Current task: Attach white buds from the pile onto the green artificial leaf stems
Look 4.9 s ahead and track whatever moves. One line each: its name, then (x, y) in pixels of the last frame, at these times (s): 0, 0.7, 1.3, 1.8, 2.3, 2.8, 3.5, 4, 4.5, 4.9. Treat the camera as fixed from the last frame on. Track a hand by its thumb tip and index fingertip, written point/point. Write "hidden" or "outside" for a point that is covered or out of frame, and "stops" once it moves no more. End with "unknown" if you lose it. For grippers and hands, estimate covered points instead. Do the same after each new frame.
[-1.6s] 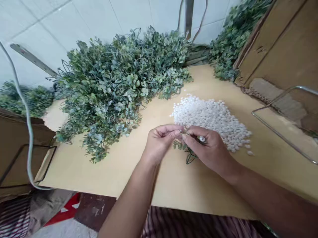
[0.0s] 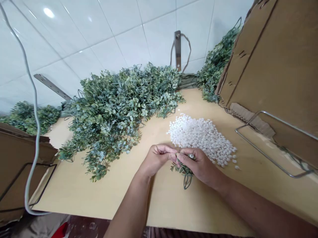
green leaf sprig with looped stem: (185, 169) (186, 165) (193, 151) (199, 174) (197, 166) (197, 174) (188, 172) (193, 175) (193, 173) (194, 172)
small white bud: hidden hidden hidden (196, 165) (202, 153) hidden hidden hidden hidden hidden
small white bud: hidden hidden hidden hidden hidden hidden hidden (169, 133) (167, 132) (170, 151)
left hand: (180, 156)/(178, 155) (181, 149)/(180, 149) (178, 151)/(180, 146) (190, 162)/(184, 167) (190, 166)/(189, 163) (184, 165)/(182, 155) (177, 153)/(172, 150) (168, 135)/(169, 132) (166, 135)/(168, 134) (172, 154)/(171, 149)
right hand: (175, 155)/(179, 167) (177, 150)/(181, 163) (193, 137)/(191, 145) (197, 172)/(187, 173) (197, 157)/(191, 157) (182, 158)/(180, 152) (174, 160)/(178, 164) (175, 156)/(182, 163) stops

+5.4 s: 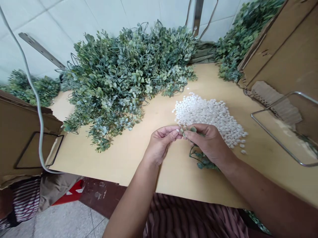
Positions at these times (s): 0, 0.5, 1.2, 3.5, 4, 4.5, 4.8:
green artificial leaf sprig: hidden hidden hidden (128, 120) (142, 132) (186, 146) (193, 146)
left hand: (182, 132)/(180, 129) (184, 133)/(180, 129) (186, 134)/(183, 131) (119, 126)/(122, 125) (126, 135)/(130, 132) (181, 160)/(182, 159) (183, 159)/(184, 159)

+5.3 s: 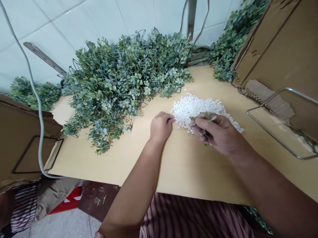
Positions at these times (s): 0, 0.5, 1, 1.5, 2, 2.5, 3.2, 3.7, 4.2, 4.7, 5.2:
green artificial leaf sprig: (203, 128) (195, 131) (191, 129) (193, 125) (194, 127) (196, 127) (197, 129) (194, 128) (194, 130) (179, 145) (184, 138)
small white bud: hidden (173, 117) (178, 121) (182, 123) (183, 122) (184, 121) (187, 125) (179, 126) (174, 138) (168, 150) (174, 139)
left hand: (172, 119)/(175, 119) (174, 120)/(175, 118) (182, 121)/(180, 118) (187, 123)/(185, 121) (186, 122)/(184, 121) (189, 122)/(185, 121) (192, 126)/(188, 124) (189, 126)/(192, 126) (183, 125)/(181, 129) (172, 119)/(174, 117) (178, 118)/(176, 118)
right hand: (193, 121)/(194, 129) (184, 128)/(187, 134) (182, 130)/(183, 135) (185, 125)/(184, 131) (186, 128)/(185, 133) (189, 127)/(188, 133) (189, 128)/(188, 134) (183, 126)/(184, 133) (185, 132)/(183, 132) (178, 144)/(183, 153) (183, 132)/(187, 142)

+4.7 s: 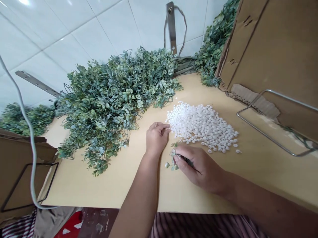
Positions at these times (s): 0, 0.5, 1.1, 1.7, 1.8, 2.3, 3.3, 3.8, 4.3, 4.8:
green artificial leaf sprig: (177, 158) (181, 149) (184, 144) (185, 144) (185, 144) (186, 145) (217, 134) (217, 156) (187, 159) (181, 162)
small white bud: (166, 165) (171, 152) (174, 145) (175, 146) (175, 147) (176, 148) (226, 145) (250, 189) (176, 182) (172, 183)
small white bud: hidden (172, 129) (180, 132) (180, 133) (180, 134) (181, 136) (215, 122) (215, 155) (178, 152) (172, 164)
left hand: (167, 128)/(169, 127) (173, 128)/(171, 128) (183, 134)/(180, 129) (183, 136)/(181, 132) (184, 137)/(181, 132) (185, 137)/(183, 135) (185, 136)/(186, 136) (199, 146)/(196, 145) (203, 146)/(192, 151) (199, 150)/(191, 156)
right hand: (175, 157)/(181, 166) (179, 143)/(184, 153) (181, 140)/(185, 148) (181, 140)/(185, 149) (181, 139)/(184, 149) (182, 140)/(189, 150) (214, 123)/(210, 137) (211, 147)/(205, 162) (187, 134)/(183, 132) (185, 137)/(184, 138)

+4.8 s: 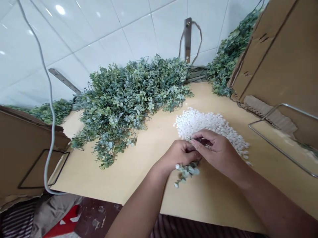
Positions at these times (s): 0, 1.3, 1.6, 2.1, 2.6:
green artificial leaf sprig: (187, 166) (189, 156) (191, 156) (192, 156) (194, 157)
small white bud: (176, 185) (177, 167) (180, 168) stops
small white bud: (177, 167) (178, 151) (179, 152) (180, 153) (181, 154)
small white bud: hidden (183, 133) (188, 135) (188, 137) (189, 138)
left hand: (206, 156)/(198, 162) (190, 134)/(186, 131) (194, 136)/(189, 134) (194, 141)/(191, 133) (195, 141)/(191, 137)
right hand: (193, 141)/(191, 143) (189, 139)/(188, 140) (190, 140)/(190, 142) (192, 143)/(195, 145) (195, 143)/(197, 146)

